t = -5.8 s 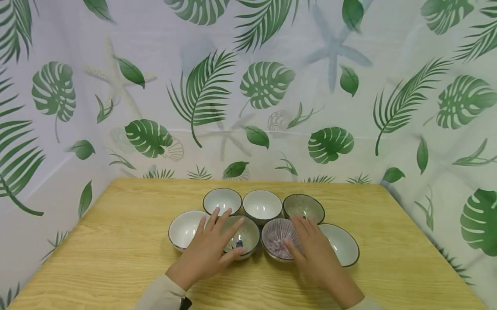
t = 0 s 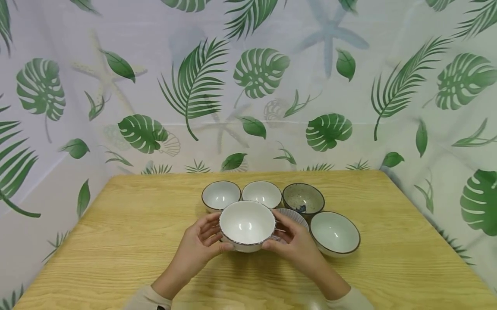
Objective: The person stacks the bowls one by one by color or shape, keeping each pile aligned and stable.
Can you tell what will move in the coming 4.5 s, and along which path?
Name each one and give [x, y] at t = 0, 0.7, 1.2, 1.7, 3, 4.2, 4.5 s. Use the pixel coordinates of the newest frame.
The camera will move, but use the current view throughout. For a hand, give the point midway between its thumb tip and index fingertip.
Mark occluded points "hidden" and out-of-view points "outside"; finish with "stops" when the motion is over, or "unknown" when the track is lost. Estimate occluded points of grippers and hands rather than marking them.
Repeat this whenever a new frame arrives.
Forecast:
white bowl with speckled rim: [247, 226] [261, 244] [265, 261] [267, 271] [264, 273] stops
right hand: [272, 219] [286, 237] [291, 252] [291, 261] [288, 266] [301, 250] [308, 220]

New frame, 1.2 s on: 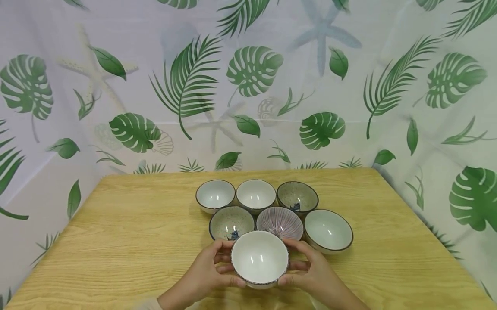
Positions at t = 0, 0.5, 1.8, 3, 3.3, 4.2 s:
white bowl with speckled rim: [259, 259] [261, 269] [258, 272] stops
left hand: [250, 253] [252, 263] [247, 265] [239, 244] [230, 218] [230, 188]
right hand: [285, 250] [285, 259] [282, 264] [295, 248] [302, 218] [294, 176]

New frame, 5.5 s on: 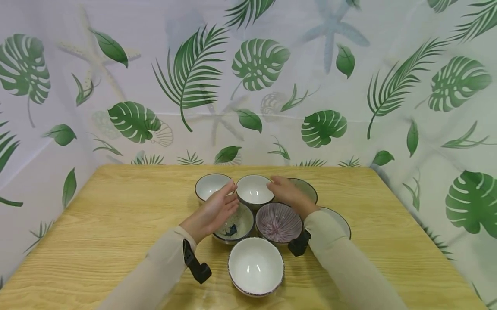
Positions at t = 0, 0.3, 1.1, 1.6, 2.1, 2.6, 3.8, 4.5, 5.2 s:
white bowl with thin dark rim: [255, 191] [255, 191] [255, 190] [254, 190] [254, 189] [253, 190] [248, 180] [250, 178] [254, 177]
left hand: [243, 181] [242, 178] [244, 176] [255, 173] [255, 174] [256, 175] [244, 176] stops
right hand: [276, 177] [275, 176] [272, 178] [273, 176] [272, 173] [272, 174] [269, 171] [272, 167] [268, 176]

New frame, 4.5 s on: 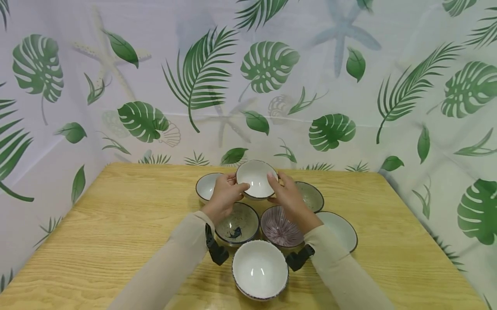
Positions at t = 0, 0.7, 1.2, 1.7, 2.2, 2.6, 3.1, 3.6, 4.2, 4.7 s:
white bowl with thin dark rim: [256, 180] [261, 179] [263, 181] [262, 182] [262, 184] [265, 187] [266, 203] [268, 214] [268, 220] [269, 225]
left hand: [252, 176] [250, 175] [251, 172] [255, 178] [254, 178] [255, 185] [257, 197] [260, 207] [260, 213] [261, 217]
right hand: [278, 170] [274, 179] [277, 178] [280, 177] [282, 180] [284, 187] [287, 199] [289, 209] [289, 215] [288, 220]

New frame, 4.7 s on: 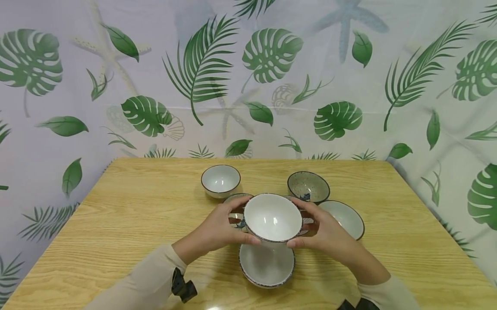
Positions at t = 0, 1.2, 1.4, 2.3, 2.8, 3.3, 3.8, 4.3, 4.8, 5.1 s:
white bowl with thin dark rim: [273, 220] [269, 244] [269, 246] [268, 258] stops
left hand: [264, 212] [261, 234] [262, 237] [261, 246] [262, 246] [262, 247] [261, 247] [257, 242] [250, 224] [241, 197]
right hand: [291, 214] [289, 237] [289, 238] [288, 248] [288, 247] [289, 248] [292, 248] [302, 221] [305, 203] [298, 186]

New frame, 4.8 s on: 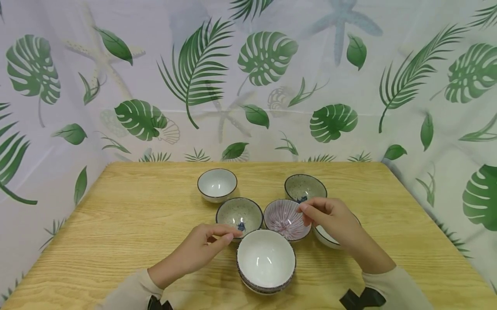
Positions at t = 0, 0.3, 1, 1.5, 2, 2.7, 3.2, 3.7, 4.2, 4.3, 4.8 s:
pale blue-white bowl with brown rim: [217, 185] [217, 185] [217, 185] [217, 185] [217, 185] [216, 184] [211, 182] [214, 177] [227, 177] [229, 177] [236, 178]
left hand: [247, 227] [238, 200] [213, 172] [208, 182] [214, 182] [213, 182] [207, 179] [211, 178] [227, 178] [229, 178] [236, 179]
right hand: [302, 205] [295, 188] [275, 178] [271, 180] [270, 181] [268, 183] [270, 184] [270, 186] [269, 181] [268, 179] [265, 178]

